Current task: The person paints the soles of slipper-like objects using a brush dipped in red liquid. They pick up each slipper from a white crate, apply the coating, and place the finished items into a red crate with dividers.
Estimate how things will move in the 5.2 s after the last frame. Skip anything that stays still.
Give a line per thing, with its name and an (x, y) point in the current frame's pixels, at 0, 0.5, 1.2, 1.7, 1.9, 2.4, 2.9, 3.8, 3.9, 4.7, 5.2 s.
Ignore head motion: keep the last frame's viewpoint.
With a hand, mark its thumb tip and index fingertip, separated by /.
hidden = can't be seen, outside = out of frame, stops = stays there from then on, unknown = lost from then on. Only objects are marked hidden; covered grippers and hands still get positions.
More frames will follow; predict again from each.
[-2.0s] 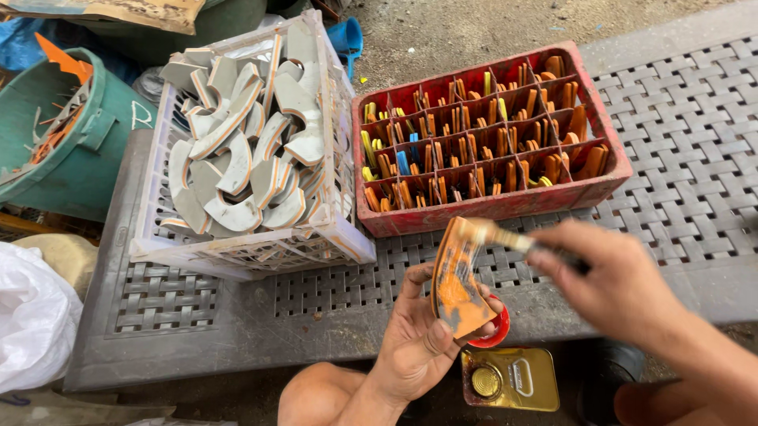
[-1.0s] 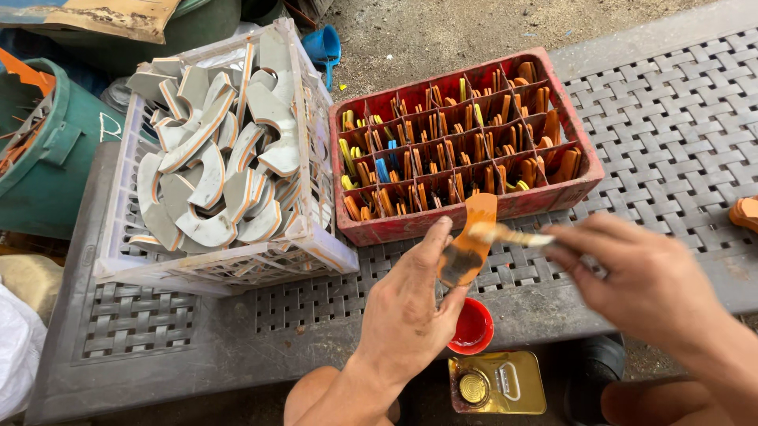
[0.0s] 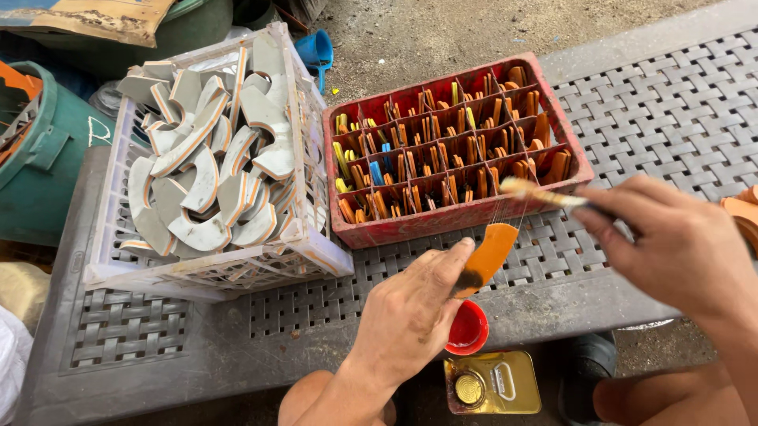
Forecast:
curved orange foam piece with dark smudge: (486, 258) (468, 247) (486, 272) (490, 258) (480, 257) (477, 265) (496, 296) (485, 284) (482, 279) (463, 230) (477, 241)
toothbrush with blue and white handle: (566, 201) (506, 282) (600, 275) (552, 288) (535, 286) (518, 254) (531, 246) (552, 256) (532, 243) (530, 220) (529, 243)
left hand: (462, 303)/(464, 239) (463, 298)/(424, 225) (456, 309)/(458, 233) (492, 315)/(477, 231) (484, 301)/(492, 245) (459, 285)/(500, 252) (477, 316)/(517, 314) (464, 305)/(506, 285) (464, 301)/(504, 280) (461, 266)/(440, 231) (457, 275)/(448, 241)
right hand: (585, 221)/(589, 196) (525, 298)/(517, 268) (563, 294)/(559, 200) (534, 305)/(521, 257) (508, 315)/(513, 266) (544, 262)/(541, 265) (557, 257)/(563, 248) (565, 264)/(562, 252) (554, 254)/(555, 252) (546, 228)/(566, 227) (535, 253)/(540, 240)

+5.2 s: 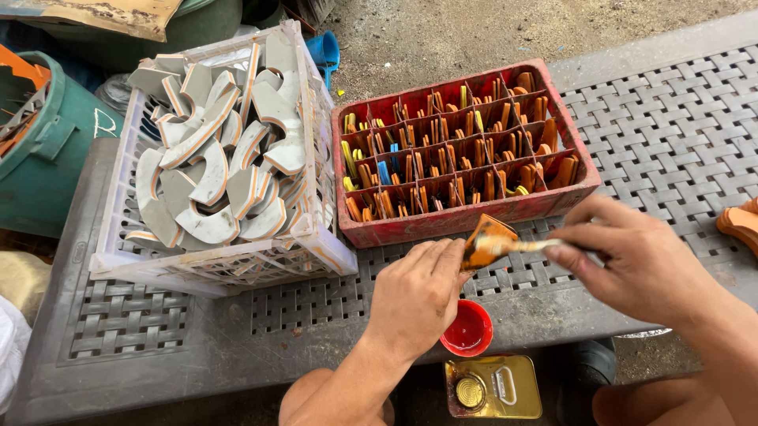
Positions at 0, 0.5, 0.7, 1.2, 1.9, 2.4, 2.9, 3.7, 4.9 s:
curved orange foam piece with dark smudge: (487, 241) (487, 246) (482, 238) (468, 233) (476, 259) (512, 232) (569, 150) hidden hidden
toothbrush with blue and white handle: (538, 245) (552, 205) (523, 266) (521, 193) (614, 304) (690, 248) (607, 120) (545, 159) (551, 163)
left hand: (465, 275)/(457, 241) (467, 281)/(457, 247) (468, 277)/(452, 242) (459, 266)/(440, 235) (480, 284)/(491, 247) (532, 304)/(533, 259) (439, 304)/(447, 281) (466, 333)/(468, 302) (469, 335)/(470, 304)
right hand: (544, 256)/(549, 243) (567, 214)/(575, 203) (536, 274)/(539, 261) (535, 206)/(544, 201) (515, 301)/(528, 288) (561, 253)/(568, 228) (591, 150)/(588, 129) (573, 171)/(567, 155) (572, 172)/(566, 153)

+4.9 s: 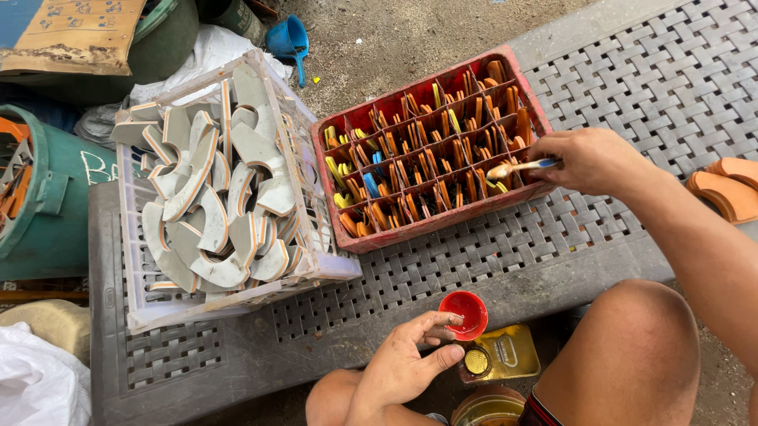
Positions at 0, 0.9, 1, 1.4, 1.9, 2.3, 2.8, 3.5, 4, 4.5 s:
toothbrush with blue and white handle: (523, 167) (520, 165) (517, 165) (518, 163) (522, 168) (525, 170) (540, 166) (407, 331) (397, 326) (397, 325)
left hand: (461, 352)/(460, 319) (465, 354)/(460, 318) (466, 354)/(461, 318) (466, 355)/(460, 317) (467, 356)/(459, 318) (468, 356)/(460, 319) (468, 355)/(460, 319) (420, 337)/(450, 302) (407, 325)/(440, 321) (406, 324)/(444, 331)
right hand: (543, 175)/(536, 156) (540, 177)/(530, 159) (539, 178)/(538, 162) (539, 180)/(535, 159) (553, 174)/(540, 162) (559, 175)/(536, 164) (553, 176)/(548, 156) (450, 387)/(422, 332) (513, 187)/(498, 178) (516, 180)/(498, 169)

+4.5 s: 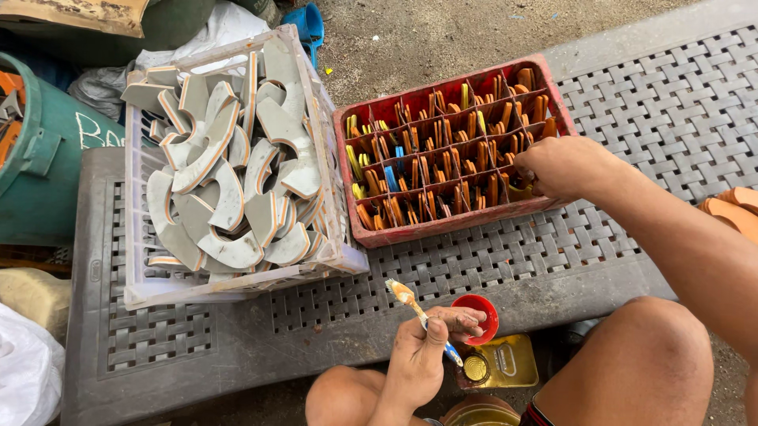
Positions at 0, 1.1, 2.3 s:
toothbrush with blue and white handle: (424, 319) (433, 319) (393, 238)
left hand: (437, 318)/(471, 328) (447, 319)/(477, 328) (408, 240)/(397, 238)
right hand: (544, 183)/(525, 171) (541, 191)/(528, 188) (572, 151)/(580, 145)

